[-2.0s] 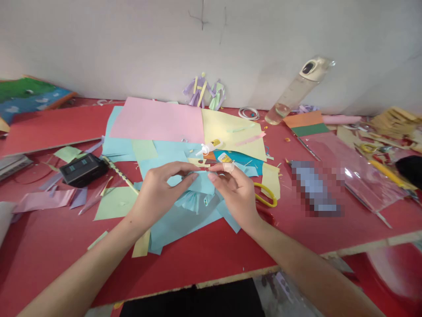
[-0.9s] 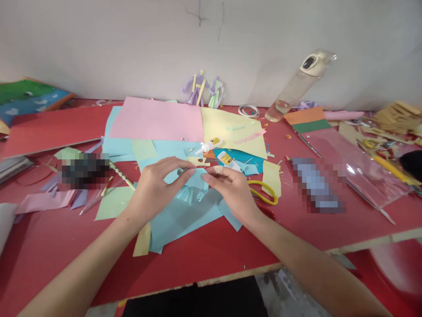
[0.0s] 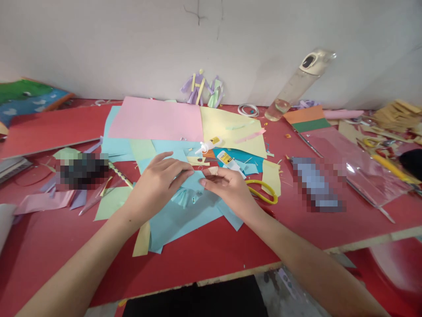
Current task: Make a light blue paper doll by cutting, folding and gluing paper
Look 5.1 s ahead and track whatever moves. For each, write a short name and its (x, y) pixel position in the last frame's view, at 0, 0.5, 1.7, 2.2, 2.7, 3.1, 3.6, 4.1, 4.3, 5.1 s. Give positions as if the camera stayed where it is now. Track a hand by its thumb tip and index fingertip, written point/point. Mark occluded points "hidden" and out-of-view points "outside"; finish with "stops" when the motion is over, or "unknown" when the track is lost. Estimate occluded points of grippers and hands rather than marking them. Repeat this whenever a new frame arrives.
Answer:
small light blue paper piece: (194, 180) (196, 181) (195, 171) (203, 169) (201, 168) (209, 183) stops
scissors with red and yellow handles: (260, 195) (260, 195) (258, 183) (277, 228) (243, 249) (238, 243) (235, 241) stops
left hand: (191, 172)/(193, 175) (191, 171)/(191, 175) (189, 171)/(194, 166) (196, 175)/(201, 164) (193, 180)/(190, 163) (205, 192)/(208, 178) (205, 192)/(206, 176) (207, 196)/(208, 180) stops
right hand: (198, 182)/(200, 176) (205, 173)/(203, 169) (264, 198)/(266, 173) (263, 200)/(248, 209) (218, 286)/(229, 226) (221, 263)/(224, 219) (203, 284)/(220, 221) (217, 233)/(213, 227) (223, 224)/(213, 228) (204, 258)/(222, 234)

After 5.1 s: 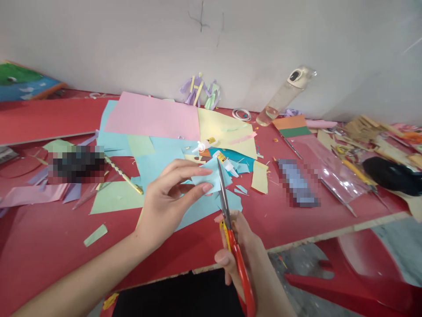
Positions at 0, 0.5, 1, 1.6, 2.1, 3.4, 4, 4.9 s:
small light blue paper piece: (210, 177) (210, 176) (212, 180) (211, 182) (210, 185) (199, 168) (198, 175) (202, 174)
scissors with red and yellow handles: (229, 227) hidden hidden (250, 202) (259, 217) (260, 197) stops
left hand: (208, 186)/(212, 175) (209, 185)/(214, 174) (210, 190)/(218, 179) (211, 186)/(214, 176) (203, 181)/(213, 177) (190, 165)/(194, 161) (194, 168)/(201, 167) (199, 174)/(204, 169)

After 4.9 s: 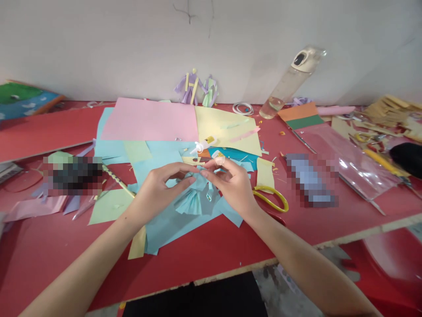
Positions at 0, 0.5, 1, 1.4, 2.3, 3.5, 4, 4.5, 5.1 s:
small light blue paper piece: (198, 178) (196, 173) (196, 174) (196, 174) (193, 177) (193, 179) stops
left hand: (195, 178)/(200, 173) (188, 175)/(198, 164) (189, 173)/(192, 168) (188, 173)/(191, 167) (189, 173)/(194, 169) (191, 176)/(194, 172) (188, 175)/(192, 173) (182, 186)/(196, 177) (188, 187)/(199, 174)
right hand: (202, 171)/(204, 169) (203, 171)/(205, 164) (204, 168)/(209, 165) (204, 168)/(202, 165) (199, 173)/(196, 171) (199, 171)/(197, 173) (197, 178)/(198, 179) (200, 184)/(197, 180) (197, 187)/(197, 177)

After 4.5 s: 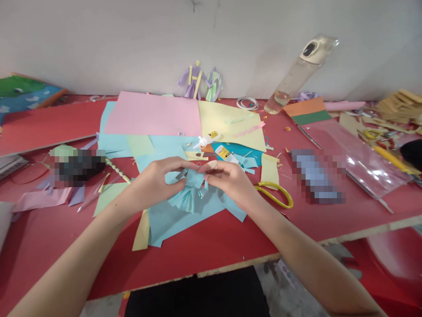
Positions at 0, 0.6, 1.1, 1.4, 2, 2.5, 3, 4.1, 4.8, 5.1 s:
small light blue paper piece: (194, 179) (196, 177) (197, 177) (196, 175) (198, 172) (197, 171) (199, 175) stops
left hand: (186, 180)/(199, 171) (191, 181)/(203, 168) (193, 178)/(203, 168) (195, 179)/(201, 167) (193, 177)/(204, 164) (191, 173)/(200, 164) (195, 180)/(203, 167) stops
right hand: (204, 178)/(200, 174) (200, 181)/(200, 172) (200, 183)/(201, 173) (200, 182)/(202, 171) (202, 180)/(205, 169) (196, 178)/(197, 161) (196, 186)/(195, 163) (197, 184)/(194, 163) (196, 185)/(195, 172) (195, 187)/(194, 174)

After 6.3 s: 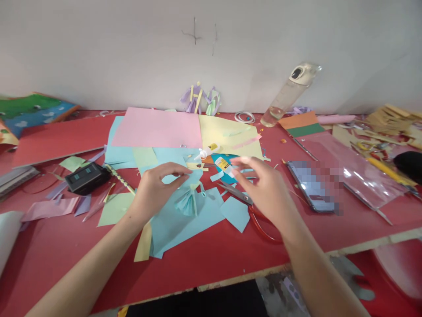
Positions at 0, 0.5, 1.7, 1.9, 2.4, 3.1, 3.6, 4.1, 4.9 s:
small light blue paper piece: (194, 179) (197, 181) (215, 205) (212, 203) (207, 189) (205, 188) (207, 192) (207, 193) (207, 188)
scissors with red and yellow handles: (251, 203) (253, 203) (247, 189) (246, 190) (243, 191) (249, 237) (246, 233) (246, 232) (263, 218)
left hand: (188, 176)/(192, 175) (193, 181)/(198, 176) (203, 207)/(222, 208) (205, 208)/(220, 212) (201, 194)/(213, 187) (200, 193)/(212, 178) (205, 198)/(211, 166) (205, 197)/(213, 168) (204, 193)/(208, 177)
right hand: (234, 173)/(230, 167) (269, 215)/(260, 198) (229, 202)/(233, 186) (225, 203)/(228, 191) (222, 198)/(225, 193) (243, 289)/(235, 235) (240, 264)/(232, 231) (234, 263)/(237, 231) (245, 233)/(253, 219)

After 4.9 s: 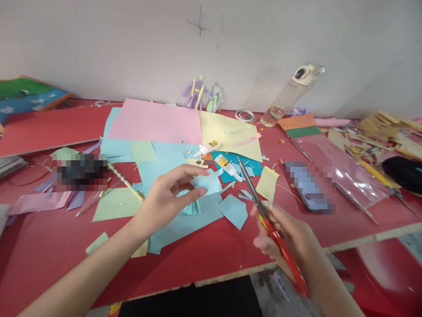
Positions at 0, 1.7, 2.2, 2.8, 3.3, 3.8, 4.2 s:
small light blue paper piece: (208, 185) (212, 193) (201, 176) (204, 183) (206, 183) (210, 189) (210, 193)
scissors with red and yellow handles: (264, 216) (261, 216) (249, 230) (234, 247) (235, 246) (236, 247) (238, 249)
left hand: (206, 190)/(210, 174) (207, 193)/(216, 193) (198, 177)/(201, 173) (206, 188)/(210, 177) (208, 188)/(211, 180) (213, 197)/(212, 189) (214, 198)/(214, 193)
right hand: (245, 230)/(252, 217) (239, 225)/(248, 215) unknown

